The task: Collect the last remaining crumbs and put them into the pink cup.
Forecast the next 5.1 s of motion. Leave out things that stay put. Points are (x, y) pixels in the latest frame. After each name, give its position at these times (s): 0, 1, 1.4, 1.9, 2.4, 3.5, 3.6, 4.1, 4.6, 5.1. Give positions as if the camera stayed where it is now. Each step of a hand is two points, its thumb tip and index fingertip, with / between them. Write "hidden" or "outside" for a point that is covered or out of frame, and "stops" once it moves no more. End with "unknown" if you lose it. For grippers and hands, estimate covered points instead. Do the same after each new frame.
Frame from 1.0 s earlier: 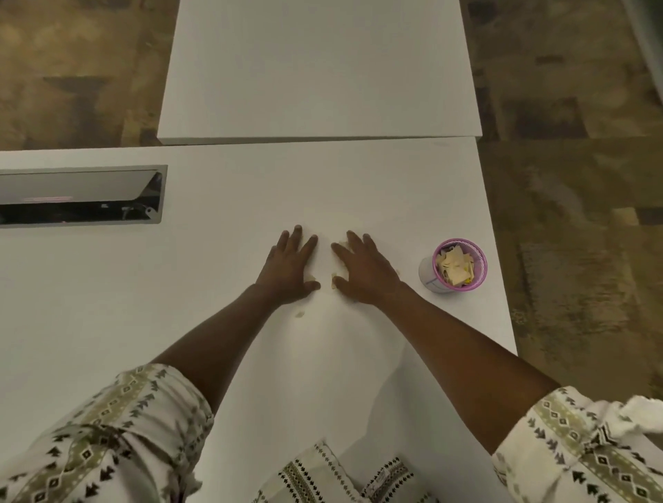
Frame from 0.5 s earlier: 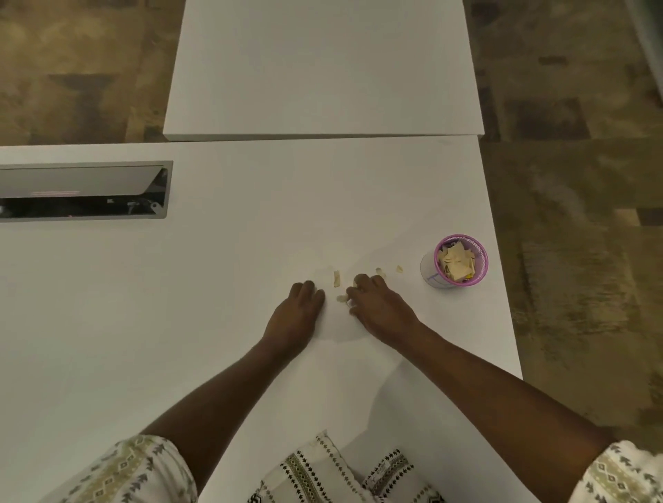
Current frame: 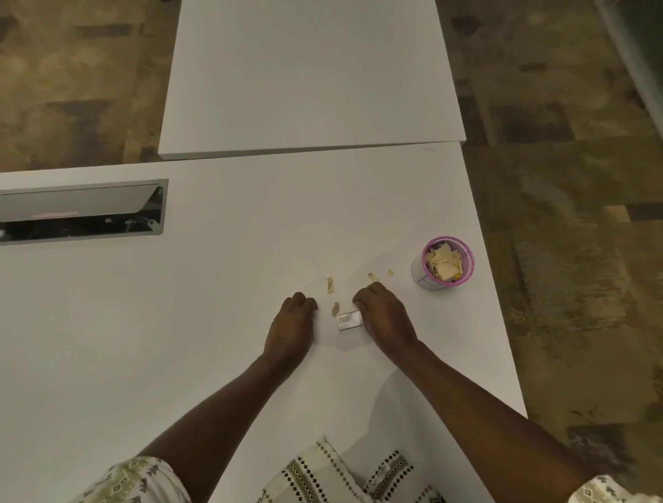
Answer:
long tan crumb: (329, 285) (329, 285) (329, 285) (329, 285) (329, 285) (329, 285) (329, 285) (327, 279) (369, 276) (462, 251)
bunch of tan crumbs: hidden (315, 311) (315, 311) hidden hidden hidden hidden hidden (323, 302) (455, 245)
left hand: (304, 316)/(313, 313) (443, 259)/(452, 245) (395, 284)/(394, 265) (309, 342)/(309, 304) (302, 331)/(308, 313) (294, 331)/(305, 318) (294, 329)/(304, 327) (297, 327)/(302, 328) (312, 308)/(323, 306) (436, 250)/(448, 250)
right hand: (367, 305)/(359, 304) (464, 259)/(460, 250) (430, 282)/(437, 260) (374, 299)/(392, 267) (338, 313)/(325, 290) (373, 314)/(359, 298) (370, 311)/(360, 304) (346, 286)/(337, 289) (374, 278)/(371, 279) (465, 257)/(461, 251)

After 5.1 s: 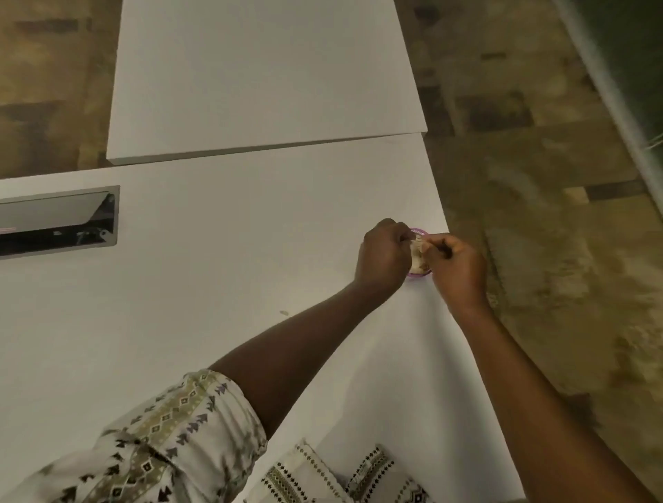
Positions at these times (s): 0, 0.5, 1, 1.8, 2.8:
small silver sharpener: (319, 322) (320, 323) (320, 324) (357, 317) (415, 266)
left hand: (398, 244)/(409, 244) (327, 280)/(339, 270) (273, 325)/(276, 314) (274, 314)/(283, 308) (376, 267)/(384, 258)
right hand: (427, 249)/(423, 243) (398, 262)/(396, 249) (335, 331)/(328, 317) (357, 329)/(366, 314) (409, 282)/(418, 258)

